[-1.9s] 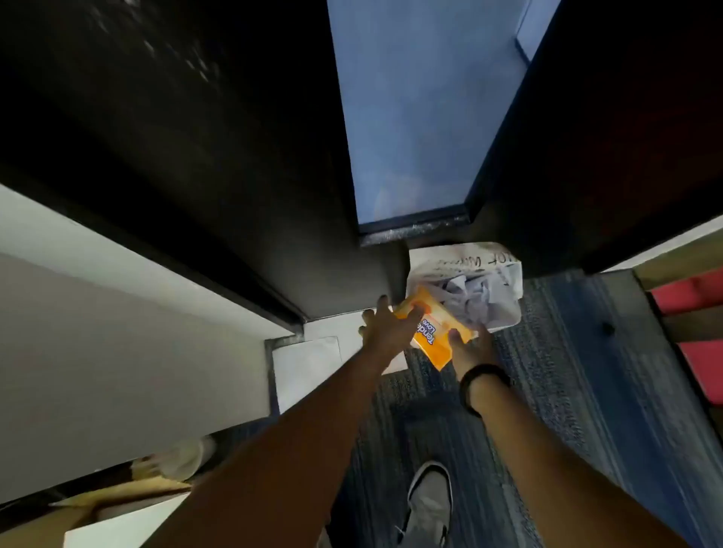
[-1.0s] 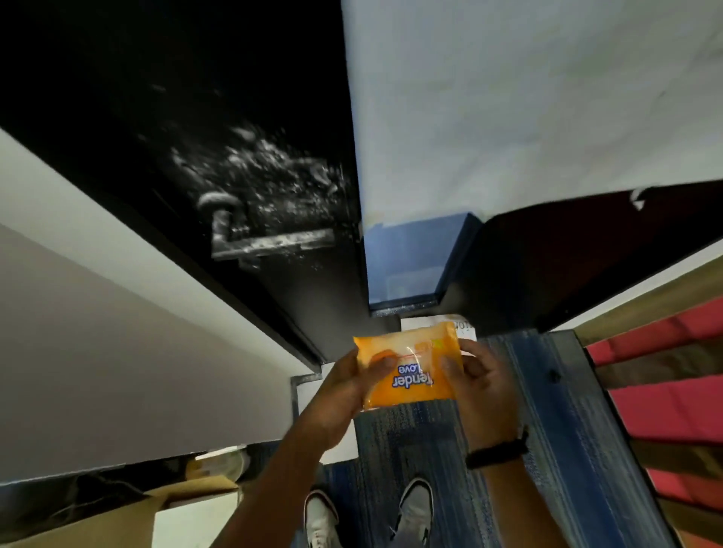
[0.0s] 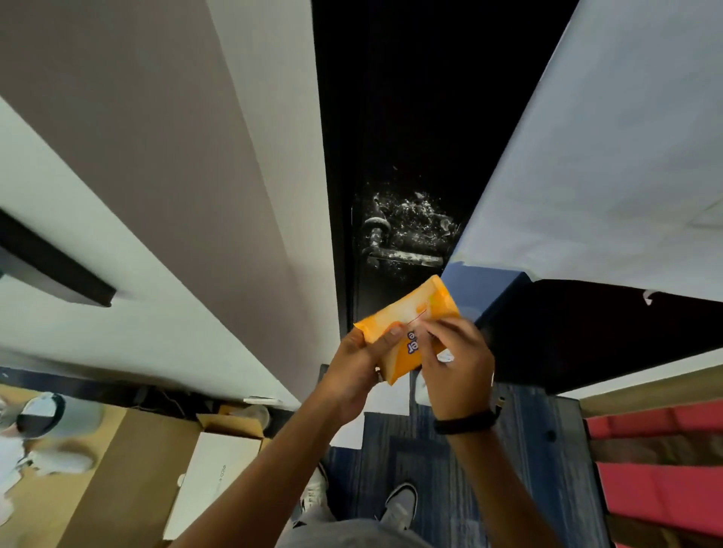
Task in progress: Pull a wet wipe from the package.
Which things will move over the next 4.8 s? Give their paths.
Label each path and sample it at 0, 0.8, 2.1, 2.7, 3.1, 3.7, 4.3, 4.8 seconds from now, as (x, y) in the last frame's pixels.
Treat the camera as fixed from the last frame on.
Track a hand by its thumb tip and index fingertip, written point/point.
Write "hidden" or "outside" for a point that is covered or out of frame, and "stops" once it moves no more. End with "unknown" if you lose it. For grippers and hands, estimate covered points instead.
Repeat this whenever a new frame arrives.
orange wet wipes package: (407, 325) (380, 334) (381, 328) (385, 311) (382, 306) (378, 322) (375, 328) (375, 317)
left hand: (399, 327)/(392, 317) (373, 309)/(400, 327) (368, 299)/(379, 307) (376, 284)/(390, 293) (372, 286)/(387, 293) (368, 295)/(377, 300) (365, 297)/(375, 309) (361, 296)/(367, 313)
right hand: (420, 331)/(428, 321) (387, 332)/(384, 328) (389, 353)/(389, 335) (380, 319)/(390, 331) (380, 318)/(393, 332) (376, 331)/(393, 328) (374, 320)/(382, 326) (378, 321)/(392, 334)

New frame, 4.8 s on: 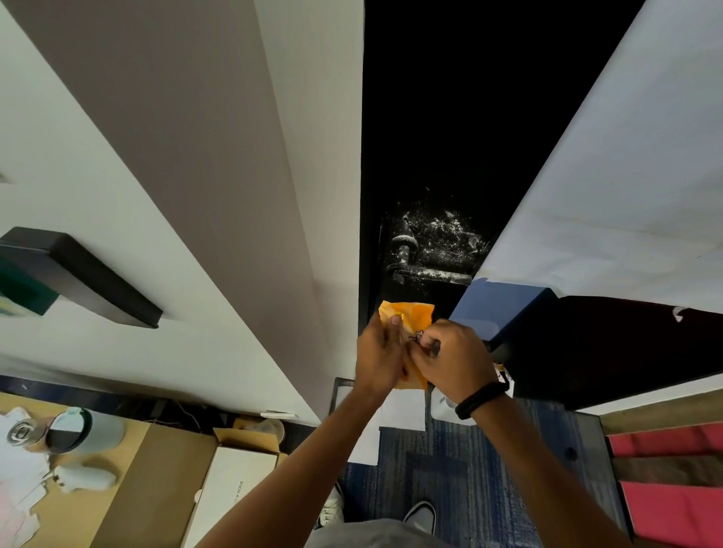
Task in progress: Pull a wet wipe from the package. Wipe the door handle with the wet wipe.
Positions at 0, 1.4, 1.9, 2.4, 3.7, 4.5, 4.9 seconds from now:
orange wet wipes package: (408, 337) (400, 365) (406, 366) (410, 364) (427, 324) (416, 341) (410, 336)
white wet wipe: hidden (420, 330) (417, 337) (419, 328) (450, 289) (433, 293) (429, 294)
left hand: (393, 315)/(399, 333) (384, 334)/(391, 340) (407, 324)/(388, 305) (402, 311)/(415, 304) (434, 291)/(446, 286) (427, 308)/(434, 304) (433, 283)/(432, 298)
right hand: (411, 341)/(427, 354) (442, 332)/(436, 339) (422, 330)/(425, 327) (427, 313)/(430, 310) (453, 267)/(444, 256) (431, 280)/(428, 255) (415, 296)/(420, 292)

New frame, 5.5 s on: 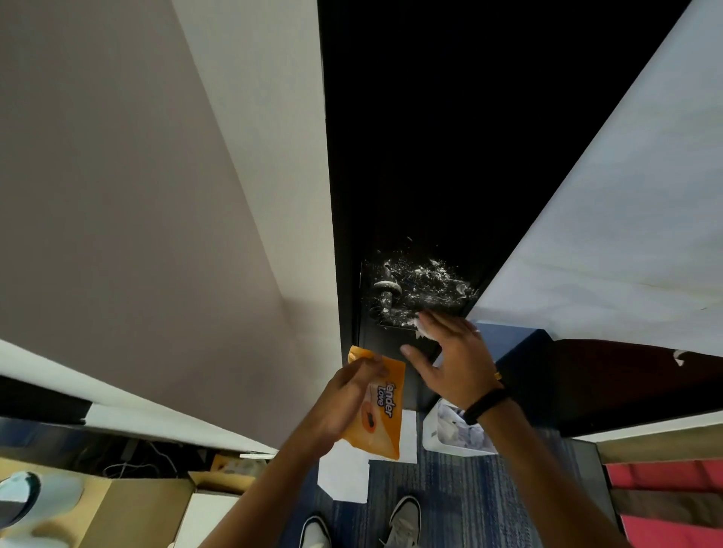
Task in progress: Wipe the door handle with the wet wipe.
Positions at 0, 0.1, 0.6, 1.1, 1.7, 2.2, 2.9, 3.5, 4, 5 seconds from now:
orange wet wipes package: (377, 404) (379, 398) (374, 396) (367, 390) (360, 402) (345, 405) (346, 397) (347, 395) (350, 407) (351, 402)
white wet wipe: (419, 328) (422, 323) (407, 325) (442, 321) (403, 319) (371, 308) (371, 313) (374, 306) (379, 305) (388, 306)
left hand: (373, 356)/(383, 364) (373, 351)/(385, 359) (364, 351)/(377, 360) (359, 351)/(371, 352) (353, 363)/(364, 362) (337, 365)/(345, 367) (338, 360)/(345, 358) (342, 362)/(345, 359) (344, 373)/(348, 368) (354, 377)/(337, 353)
right hand: (412, 341)/(418, 320) (426, 325)/(423, 317) (408, 327)/(405, 318) (442, 336)/(438, 327) (406, 325)/(397, 322) (376, 293)/(379, 296) (377, 300)/(382, 306) (376, 284)/(394, 307) (382, 282)/(390, 313) (399, 291)/(395, 299)

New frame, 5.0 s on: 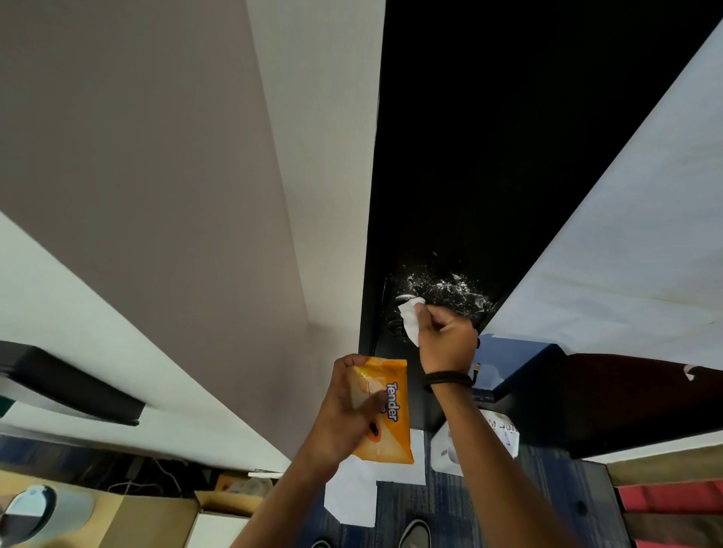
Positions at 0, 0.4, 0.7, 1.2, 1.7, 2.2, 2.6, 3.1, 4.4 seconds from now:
orange wet wipes package: (381, 410) (372, 417) (374, 429) (374, 435) (382, 426) (385, 427) (376, 432) (366, 434) (384, 431)
white wet wipe: (411, 318) (414, 278) (405, 272) (451, 290) (435, 277) (417, 285) (398, 277) (393, 287) (442, 295)
left hand: (383, 386)/(366, 362) (377, 390)/(342, 360) (377, 401)/(346, 374) (375, 405)/(363, 390) (382, 394)/(370, 383) (384, 397)/(373, 385) (377, 400)/(365, 391) (364, 401)/(355, 392) (384, 402)/(373, 388)
right hand: (422, 304)/(418, 311) (415, 285)/(422, 280) (400, 279)/(406, 271) (461, 289)/(457, 290) (444, 275)/(441, 273) (428, 285)/(423, 279) (406, 280)/(402, 273) (402, 288)/(397, 284) (453, 293)/(450, 293)

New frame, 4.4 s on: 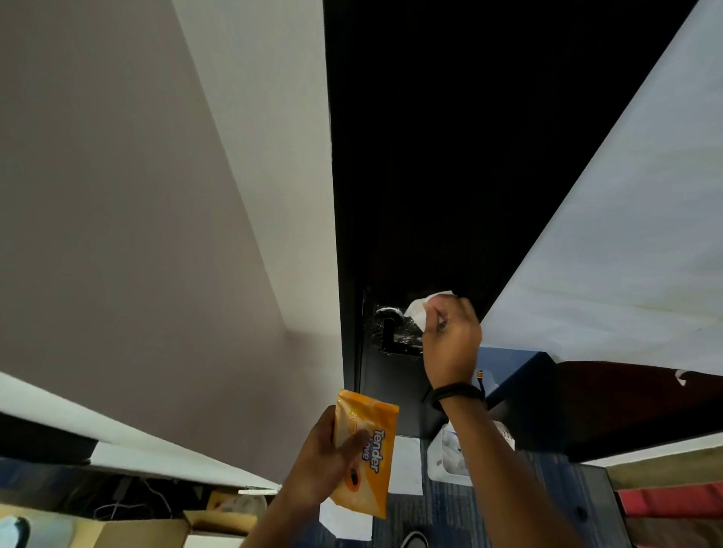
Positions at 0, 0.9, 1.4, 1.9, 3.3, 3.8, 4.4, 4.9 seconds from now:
orange wet wipes package: (365, 453) (357, 455) (348, 456) (348, 450) (365, 453) (355, 456) stops
white wet wipe: (423, 308) (372, 306) (369, 304) (377, 315) (377, 311) (381, 310) (412, 312) (449, 321)
left hand: (364, 423)/(354, 408) (356, 425)/(347, 411) (346, 426)/(337, 414) (348, 419)/(339, 407) (367, 421)/(358, 407) (356, 425)/(348, 413) stops
right hand: (433, 306)/(431, 306) (376, 310)/(379, 308) (376, 296)/(375, 295) (384, 317)/(386, 312) (377, 320)/(379, 313) (388, 306)/(387, 311) (418, 307)/(421, 309) (459, 315)/(463, 317)

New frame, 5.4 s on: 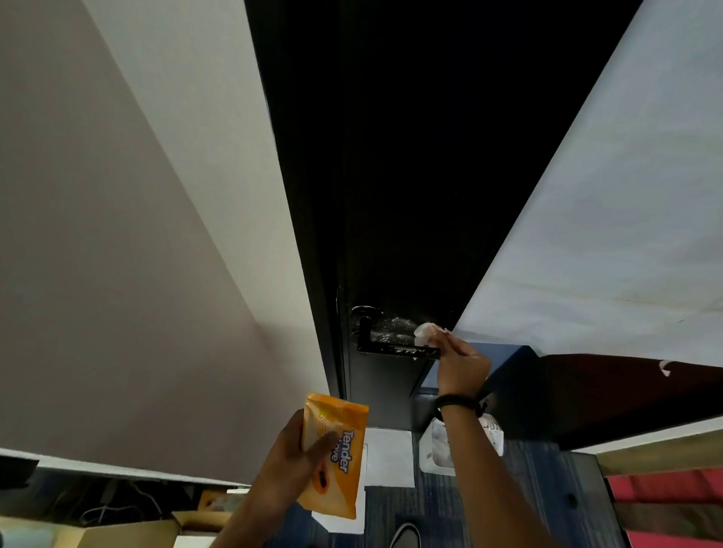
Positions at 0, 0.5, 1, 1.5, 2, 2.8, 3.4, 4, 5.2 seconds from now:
orange wet wipes package: (333, 455) (348, 457) (357, 456) (356, 455) (344, 432) (351, 402) (341, 412) (313, 397) (317, 404)
white wet wipe: (426, 333) (432, 333) (430, 333) (412, 322) (402, 314) (400, 311) (382, 325) (363, 332) hidden
left hand: (332, 427)/(324, 415) (346, 426)/(337, 414) (357, 427)/(350, 417) (355, 421)/(346, 414) (343, 402)/(335, 392) (347, 383)/(350, 377) (336, 399)/(340, 387) (310, 382)/(308, 366) (315, 387)/(310, 369)
right hand: (437, 331)/(444, 327) (445, 330)/(444, 332) (436, 336)/(443, 332) (376, 354)/(401, 324) (361, 346)/(389, 309) (366, 352)/(381, 315) (353, 361)/(369, 324) (333, 365)/(346, 340) unknown

